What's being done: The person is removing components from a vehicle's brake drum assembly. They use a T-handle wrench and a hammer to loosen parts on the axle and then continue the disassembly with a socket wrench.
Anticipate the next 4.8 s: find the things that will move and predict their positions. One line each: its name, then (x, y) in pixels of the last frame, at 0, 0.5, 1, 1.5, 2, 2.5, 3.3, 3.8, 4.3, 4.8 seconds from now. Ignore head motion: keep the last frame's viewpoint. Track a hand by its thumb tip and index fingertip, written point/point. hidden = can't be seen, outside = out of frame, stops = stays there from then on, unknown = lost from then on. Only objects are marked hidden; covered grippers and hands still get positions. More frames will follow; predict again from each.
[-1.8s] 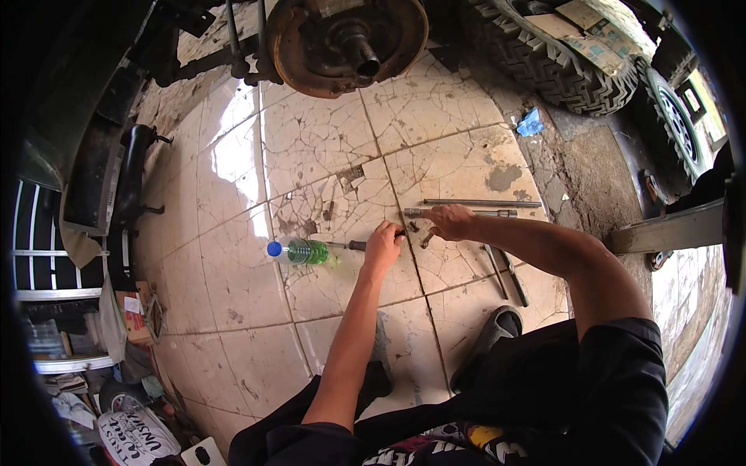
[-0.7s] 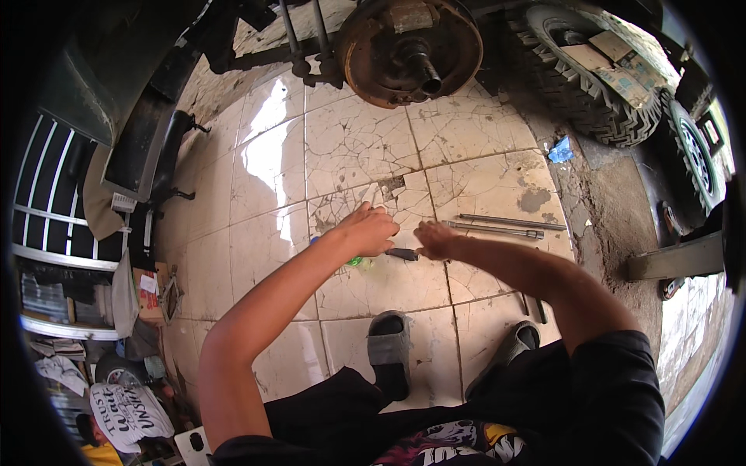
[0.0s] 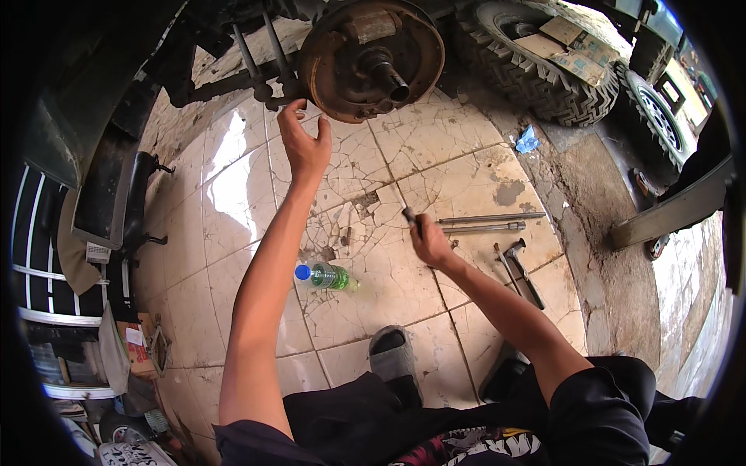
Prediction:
dark-handled screwdriver: (410, 217) (406, 226) (433, 206) (435, 203) (445, 203) stops
long chrome socket wrench: (478, 228) (478, 228) (478, 228) (478, 228) (475, 229) (462, 219) (396, 186) (395, 157) (401, 148) (398, 143)
left hand: (326, 116)/(308, 104) (321, 86)/(303, 75) (321, 89)/(302, 77) (374, 175)/(358, 161) (413, 221)/(411, 216) (408, 207)/(393, 189) (371, 111)/(381, 116) (383, 110)/(388, 108) (388, 105)/(392, 109) (381, 104)/(393, 104)
right hand: (411, 224)/(418, 224) (418, 230)/(426, 226) (436, 214)/(441, 209) (451, 209)/(448, 201) (459, 239)/(458, 225) (458, 223)/(457, 216) (422, 231)/(408, 228) (425, 191)/(400, 187) (440, 187)/(412, 178) (435, 177)/(415, 175)

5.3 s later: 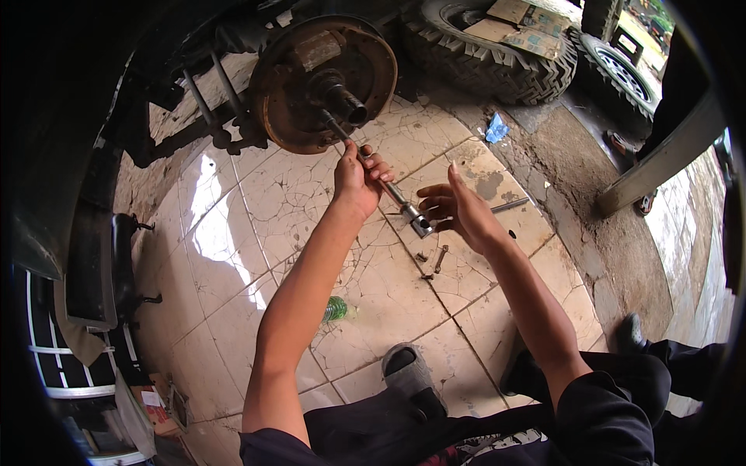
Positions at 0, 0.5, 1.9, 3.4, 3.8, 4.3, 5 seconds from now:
claw hammer: (518, 268) (518, 268) (519, 255) (477, 249) (489, 254) (491, 276) (495, 248)
right hand: (459, 166)/(428, 191) (398, 201)/(397, 191) (519, 260)/(522, 253) (471, 263)/(484, 231) (480, 270)/(492, 237) (481, 281)/(492, 251) (491, 257)/(493, 246)

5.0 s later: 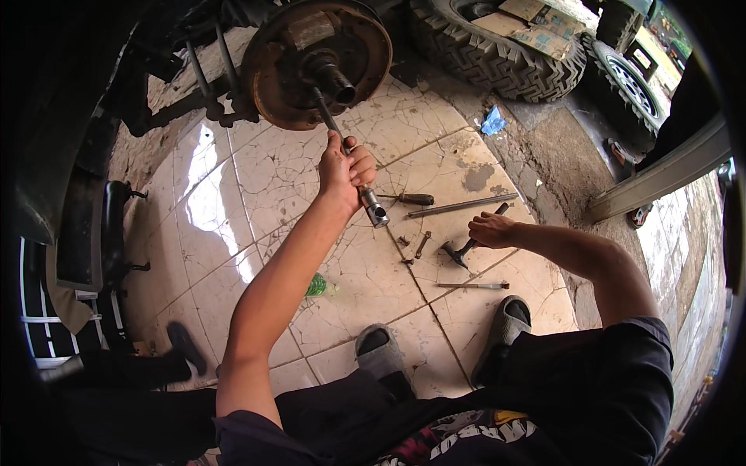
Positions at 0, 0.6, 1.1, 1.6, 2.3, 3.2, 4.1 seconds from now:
long chrome socket wrench: (349, 155) (347, 158) (346, 159) (346, 158) (346, 159) (350, 152) (349, 138)
steel handle bar: (463, 205) (462, 207) (456, 203) (481, 179) (484, 151) (424, 173) (341, 180)
left hand: (331, 130)/(352, 143) (332, 132)/(352, 145) (329, 133)/(349, 146) (332, 133)/(354, 146) (334, 137)/(354, 152) (336, 131)/(356, 144) (342, 139)/(374, 153)
right hand: (474, 248)/(476, 236) (456, 208)/(454, 204) (462, 211)/(459, 200) (470, 195)/(467, 183) (439, 201)/(442, 198) (453, 133)/(477, 118) (328, 188)/(344, 186)

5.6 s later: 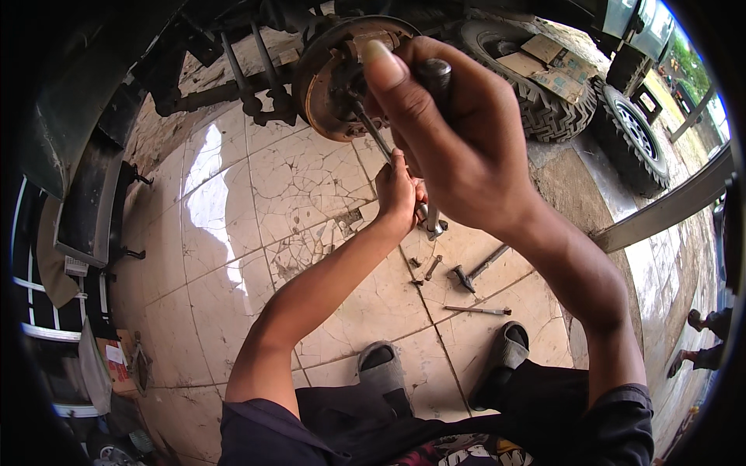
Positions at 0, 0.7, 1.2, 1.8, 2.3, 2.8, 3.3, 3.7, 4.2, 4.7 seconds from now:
long chrome socket wrench: (394, 164) (385, 174) (385, 166) (384, 163) (387, 169) (392, 166) (387, 164) (386, 172) stops
steel handle bar: (435, 146) (496, 154) (467, 275) (433, 226) (435, 276) (442, 278) (424, 223) (504, 209) (485, 226) (467, 236)
left hand: (399, 149)/(416, 168) (388, 159)/(400, 173) (374, 147)/(392, 163) (369, 139)/(388, 162) (371, 139)/(386, 162) (378, 139)/(395, 168) (374, 137)/(392, 162) (369, 138)/(386, 165) stops
right hand: (373, 81)/(379, 111) (603, 15)/(590, 36) (420, 213)/(420, 240) (410, 220)/(434, 233) (410, 235)/(414, 258) (430, 210)/(424, 232) (410, 217)/(435, 228) (586, 131)/(583, 155) (572, 180)/(573, 195) (538, 202)/(541, 212)

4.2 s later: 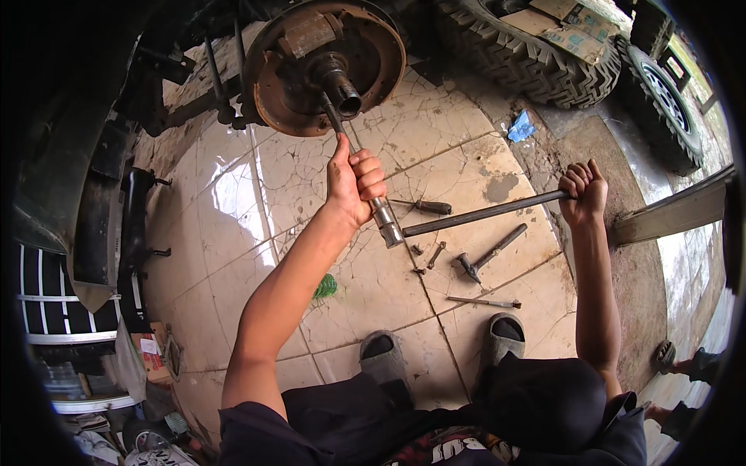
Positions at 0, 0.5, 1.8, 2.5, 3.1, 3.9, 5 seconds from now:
long chrome socket wrench: (359, 170) (358, 169) (368, 164) (370, 155) (365, 154) (368, 159) (372, 156)
steel handle bar: (490, 211) (474, 219) (430, 219) (337, 255) (348, 248) (402, 235) (453, 123)
left hand: (337, 134)/(353, 163) (336, 132)/(352, 162) (350, 134)/(371, 158) (348, 135)/(375, 149) (359, 125)/(386, 140) (360, 129)/(371, 146) (348, 128)/(371, 133)
right hand: (591, 156)/(591, 176) (554, 180)/(556, 194) (526, 128)/(530, 159) (289, 295)/(279, 268) (393, 217)/(428, 226) (440, 227)/(421, 263) (416, 218)/(397, 209)

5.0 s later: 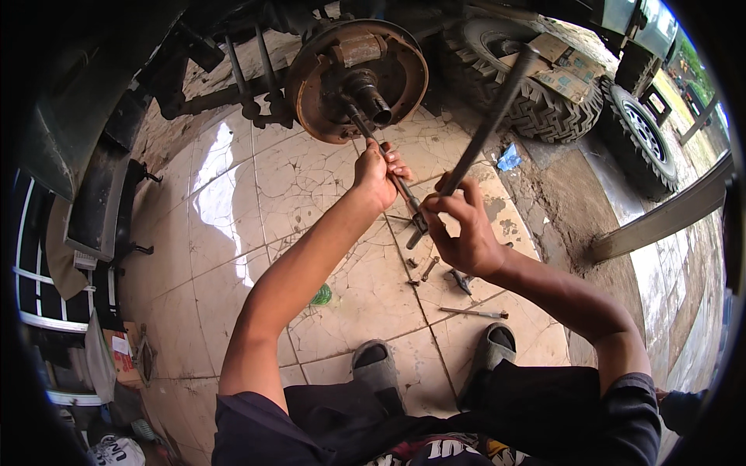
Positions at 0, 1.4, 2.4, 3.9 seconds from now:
steel handle bar: (480, 137) (382, 243) (448, 242) (377, 248)
right hand: (435, 218)/(429, 203) (445, 210)/(466, 214) (472, 247)/(482, 238) (410, 224)/(423, 236)

